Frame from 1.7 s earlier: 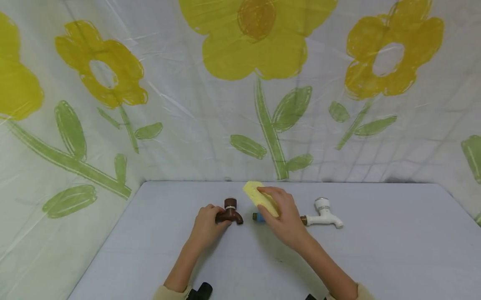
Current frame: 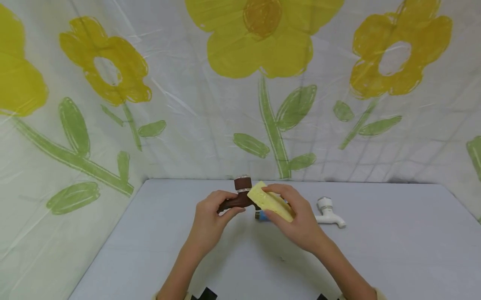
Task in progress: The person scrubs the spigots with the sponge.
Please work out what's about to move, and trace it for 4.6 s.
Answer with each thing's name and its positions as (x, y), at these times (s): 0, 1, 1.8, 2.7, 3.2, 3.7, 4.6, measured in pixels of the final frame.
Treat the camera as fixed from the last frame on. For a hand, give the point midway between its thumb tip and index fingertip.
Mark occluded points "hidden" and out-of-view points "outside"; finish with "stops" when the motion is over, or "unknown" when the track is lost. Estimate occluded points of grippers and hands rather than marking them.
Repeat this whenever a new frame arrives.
yellow sponge: (268, 202) (274, 202) (273, 197) (277, 196) (276, 199) (277, 198) (272, 204)
right hand: (262, 201) (266, 200) (266, 194) (270, 196) (267, 204) (269, 205) (265, 212)

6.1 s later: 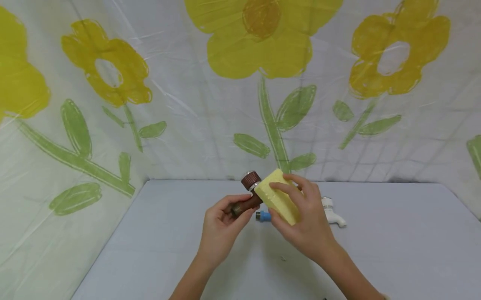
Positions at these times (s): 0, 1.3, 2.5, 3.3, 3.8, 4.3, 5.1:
brown spigot: (253, 197) (276, 201) (280, 208) (265, 207) (255, 200) (254, 182) (253, 182)
yellow sponge: (277, 196) (294, 187) (298, 191) (282, 195) (279, 199) (273, 204) (273, 203)
left hand: (250, 205) (264, 217) (269, 227) (260, 212) (249, 208) (253, 205) (252, 202)
right hand: (270, 199) (286, 184) (296, 178) (275, 202) (271, 206) (265, 209) (265, 207)

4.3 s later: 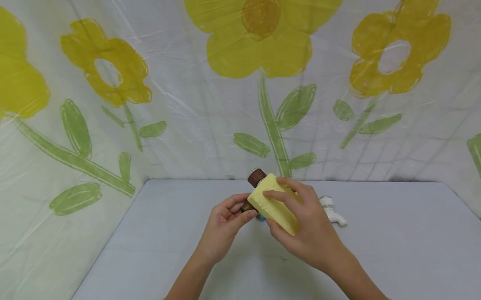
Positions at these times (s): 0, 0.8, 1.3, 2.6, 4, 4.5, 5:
brown spigot: (254, 182) (253, 182) (250, 204) (245, 217) (237, 204) (242, 202) (241, 203)
yellow sponge: (273, 203) (273, 203) (273, 206) (279, 201) (282, 195) stops
left hand: (253, 205) (252, 202) (253, 206) (243, 215) (229, 195) (231, 194) (229, 188)
right hand: (265, 209) (265, 207) (263, 206) (269, 198) (273, 194) (274, 195) (270, 199)

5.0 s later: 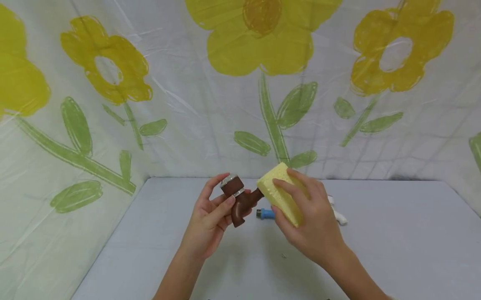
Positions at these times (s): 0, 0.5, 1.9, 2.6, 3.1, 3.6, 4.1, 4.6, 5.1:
yellow sponge: (280, 193) (279, 195) (268, 211) (268, 215) (271, 217) (277, 214) (277, 210) (271, 212) (270, 211)
left hand: (230, 186) (231, 190) (228, 191) (229, 193) (226, 191) (227, 191) (222, 190) (230, 198) (230, 199)
right hand: (271, 197) (271, 197) (259, 213) (260, 224) (263, 226) (269, 222) (269, 220) (266, 229) (264, 225)

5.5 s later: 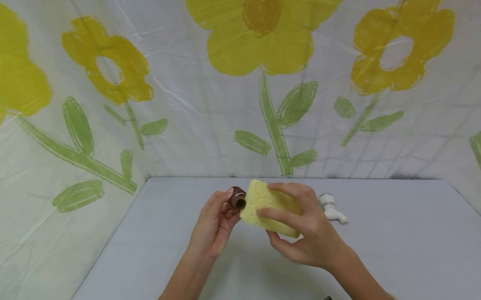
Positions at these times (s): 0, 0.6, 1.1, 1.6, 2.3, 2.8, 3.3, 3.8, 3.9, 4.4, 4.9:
brown spigot: (238, 198) (242, 194) (244, 189) (246, 189) (239, 185) (241, 186) (250, 199) (253, 203) (255, 203) (260, 201) (273, 208)
yellow sponge: (269, 207) (275, 207) (285, 208) (286, 205) (287, 205) (288, 205) (294, 207) (293, 210) (289, 209) (283, 208) (287, 203)
left hand: (229, 196) (236, 189) (235, 183) (236, 182) (228, 179) (229, 180) (236, 186) (239, 186) (242, 186) (247, 186) (263, 193)
right hand: (262, 221) (267, 221) (280, 221) (283, 218) (285, 218) (288, 218) (289, 205) (287, 207) (284, 207) (282, 206) (285, 200)

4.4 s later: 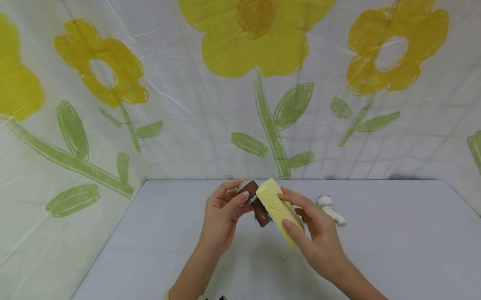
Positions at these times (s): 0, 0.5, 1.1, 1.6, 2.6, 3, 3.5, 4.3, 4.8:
brown spigot: (256, 203) (269, 211) (266, 210) (271, 207) (268, 207) (268, 208) (265, 209) (265, 210) (258, 202)
yellow sponge: (279, 211) (283, 205) (283, 203) (287, 201) (285, 202) (289, 197) stops
left hand: (243, 189) (259, 195) (256, 189) (261, 192) (258, 194) (258, 198) (258, 201) (255, 200) (241, 188)
right hand: (278, 209) (281, 202) (284, 203) (287, 200) (287, 201) (288, 203) (290, 207) (288, 213) (286, 209)

